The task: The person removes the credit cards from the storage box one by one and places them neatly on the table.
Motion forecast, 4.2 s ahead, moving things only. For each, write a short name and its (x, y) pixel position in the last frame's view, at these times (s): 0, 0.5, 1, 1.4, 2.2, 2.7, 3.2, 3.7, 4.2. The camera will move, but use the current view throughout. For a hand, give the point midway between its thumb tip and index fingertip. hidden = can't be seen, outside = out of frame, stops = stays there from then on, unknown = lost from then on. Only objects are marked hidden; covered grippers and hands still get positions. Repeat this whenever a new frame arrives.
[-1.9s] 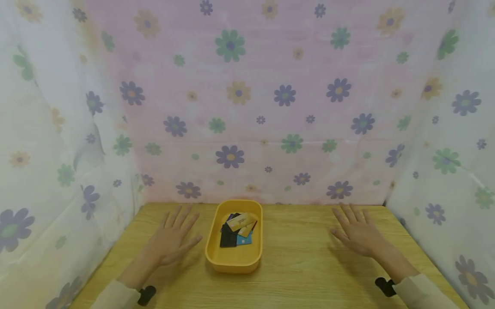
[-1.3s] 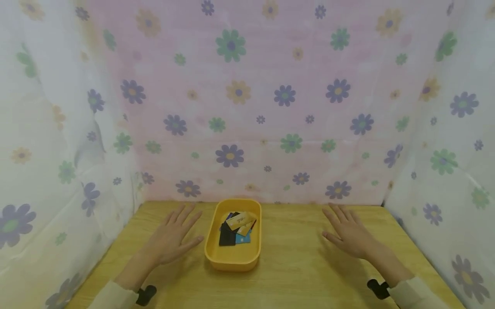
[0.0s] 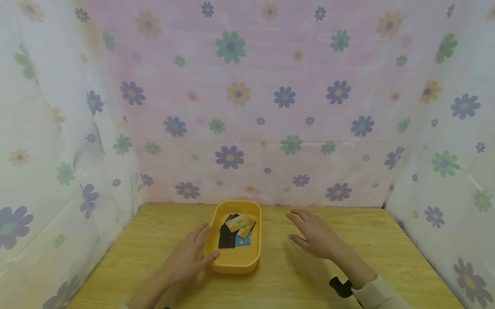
right hand: (282, 225) (269, 225) (260, 225) (255, 224) (239, 220) (232, 216) (232, 220) (230, 223) (231, 226)

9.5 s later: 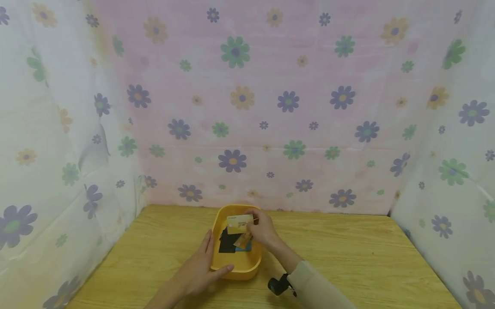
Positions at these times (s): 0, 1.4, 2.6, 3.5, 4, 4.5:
gold credit card: (241, 221) (256, 220) (270, 219) (281, 221) (282, 223) (278, 224)
right hand: (241, 220) (259, 218) (272, 218) (284, 221) (283, 222) (280, 224)

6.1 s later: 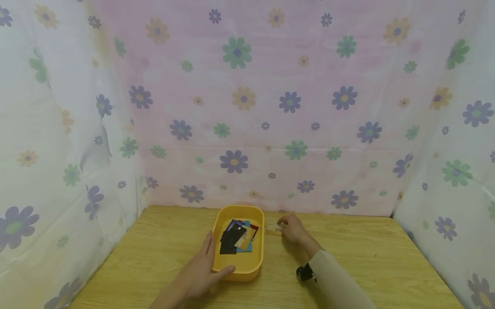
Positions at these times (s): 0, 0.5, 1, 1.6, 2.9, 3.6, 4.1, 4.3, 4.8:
right hand: (276, 228) (275, 229) (276, 228) (278, 222) (245, 233) (229, 233) stops

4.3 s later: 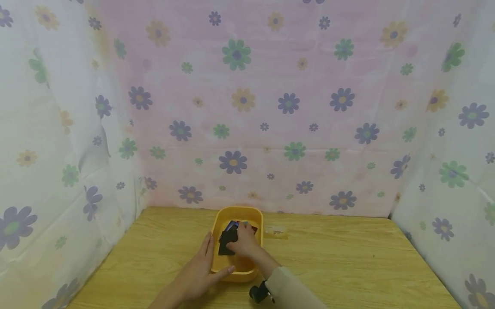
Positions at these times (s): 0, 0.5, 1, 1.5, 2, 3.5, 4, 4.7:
black credit card: (231, 236) (229, 237) (229, 237) (230, 237) (231, 234) (229, 233) (229, 230) (238, 227)
right hand: (228, 233) (228, 235) (229, 236) (230, 235) (231, 231) (229, 227) (230, 223) (240, 221)

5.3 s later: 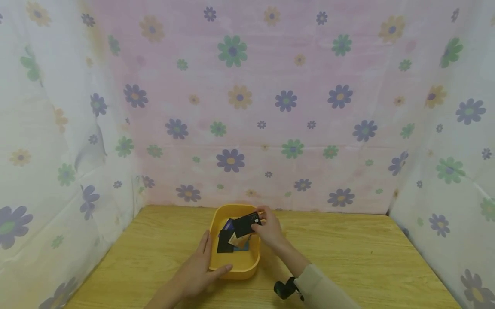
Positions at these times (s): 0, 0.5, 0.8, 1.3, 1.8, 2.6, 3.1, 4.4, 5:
black credit card: (247, 224) (255, 225) (259, 225) (266, 226) (271, 225) (292, 224) (300, 226) (300, 230) (299, 231)
right hand: (249, 218) (257, 219) (261, 219) (265, 222) (271, 222) (292, 222) (300, 224) (299, 227) (299, 229)

